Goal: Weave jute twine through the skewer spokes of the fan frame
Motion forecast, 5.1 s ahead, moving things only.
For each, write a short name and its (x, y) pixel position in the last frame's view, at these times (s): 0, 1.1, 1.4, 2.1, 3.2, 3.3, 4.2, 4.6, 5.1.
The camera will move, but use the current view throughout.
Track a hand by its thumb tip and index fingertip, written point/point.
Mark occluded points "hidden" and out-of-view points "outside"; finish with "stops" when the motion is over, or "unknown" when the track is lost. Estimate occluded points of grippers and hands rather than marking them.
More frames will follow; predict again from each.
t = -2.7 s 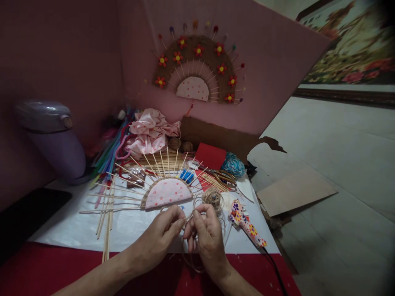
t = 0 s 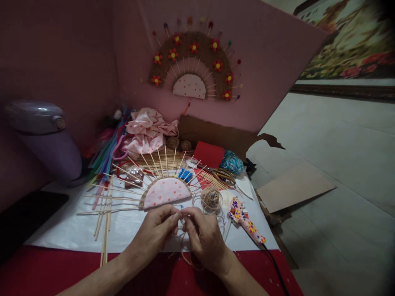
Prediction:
left hand: (183, 213)/(181, 224) (188, 218)/(183, 231) (184, 215)/(178, 230) (183, 208)/(180, 223) (182, 211)/(177, 219) (182, 211)/(178, 219) (182, 211)/(178, 221) (182, 213)/(178, 223) (183, 214)/(178, 226)
right hand: (188, 220)/(180, 213) (190, 219)/(184, 214) (189, 218)/(188, 213) (185, 221)/(179, 221) (182, 222)/(177, 220) (183, 223)/(177, 222) (180, 225)/(177, 226) (182, 225)/(177, 228) (186, 228)/(183, 235)

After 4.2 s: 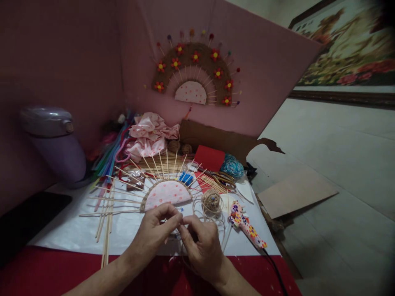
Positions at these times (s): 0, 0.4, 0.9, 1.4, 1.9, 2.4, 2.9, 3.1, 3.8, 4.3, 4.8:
right hand: (181, 227)/(178, 228) (183, 228)/(178, 230) (187, 231)/(184, 238) (186, 230)/(182, 236) (184, 227)/(181, 232) (187, 229)/(188, 236) (185, 226)/(186, 233) (181, 229)/(176, 227) (183, 227)/(184, 236) (184, 228)/(184, 235) (186, 226)/(182, 227)

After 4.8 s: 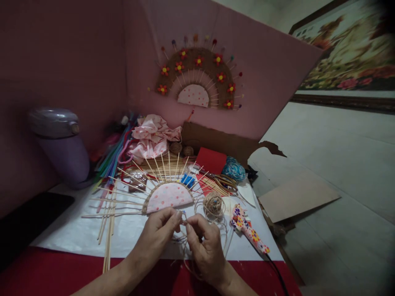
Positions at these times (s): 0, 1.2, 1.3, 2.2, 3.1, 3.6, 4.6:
pink dotted fan frame with skewer spokes: (170, 196) (170, 196) (170, 196) (170, 196) (170, 196) (164, 186) (168, 188)
left hand: (183, 211)/(180, 228) (181, 211)/(177, 206) (179, 209)/(175, 206) (173, 203)/(176, 207) (171, 206)/(170, 207) (168, 205)/(166, 200) (167, 192)/(167, 192)

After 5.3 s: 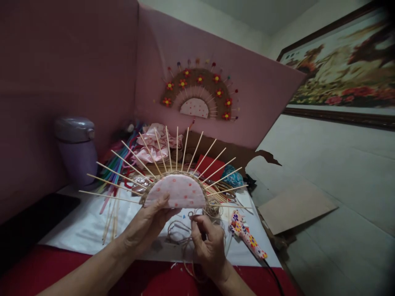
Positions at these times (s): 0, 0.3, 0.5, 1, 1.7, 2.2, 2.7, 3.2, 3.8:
pink dotted fan frame with skewer spokes: (175, 192) (169, 187) (166, 186) (162, 183) stops
jute twine strand: (186, 236) (198, 235) (204, 232) (208, 232) (207, 232) (208, 232) (205, 233) stops
left hand: (170, 194)/(173, 190) (168, 194)/(166, 180) (166, 192)/(163, 176) (165, 189)/(160, 174) (164, 189)/(159, 174) (165, 189)/(159, 175) (166, 190)/(160, 175) (162, 191)/(160, 172) (159, 189)/(160, 172)
right hand: (193, 225)/(189, 226) (211, 213)/(208, 216) (229, 204)/(223, 207) (246, 199)/(237, 199) (243, 200)/(233, 199) (236, 200)/(228, 200) (215, 203)/(210, 204) (208, 205)/(202, 203) (210, 203)/(210, 205)

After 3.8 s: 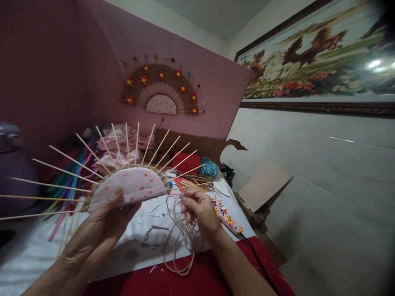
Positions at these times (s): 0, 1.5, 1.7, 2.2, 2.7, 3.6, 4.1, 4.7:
pink dotted fan frame with skewer spokes: (128, 187) (128, 188) (128, 188) (129, 188) (129, 188) (131, 189) (133, 189) (131, 200)
jute twine strand: (179, 227) (180, 228) (180, 228) (179, 228) (178, 229) (177, 231) (179, 236) (174, 239)
left hand: (124, 193)/(123, 176) (125, 193)/(123, 176) (125, 193)/(124, 177) (125, 193)/(124, 178) (126, 193)/(126, 177) (128, 193)/(129, 178) (128, 194)/(130, 181) (141, 199)/(145, 198)

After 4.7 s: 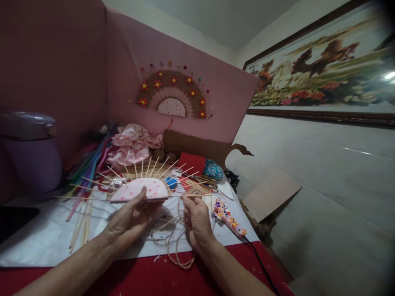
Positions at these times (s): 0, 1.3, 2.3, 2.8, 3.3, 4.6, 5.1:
jute twine strand: (178, 229) (186, 202) (192, 207) stops
floral hot glue gun: (226, 215) (226, 215) (224, 211) (225, 212) (235, 210) (258, 191) (245, 189)
small white paper sheet: hidden (210, 196) (210, 196) (211, 201) (219, 202) hidden (221, 204)
left hand: (149, 190)/(153, 189) (170, 203)/(171, 200) (169, 205)/(173, 203) (169, 204)/(173, 203) (176, 203)/(180, 207) unknown
right hand: (183, 195)/(185, 198) (197, 205)/(197, 209) (225, 217)/(226, 212) (229, 220)/(229, 214) (241, 218)/(235, 207) (262, 192)/(254, 198) (245, 195)/(233, 195)

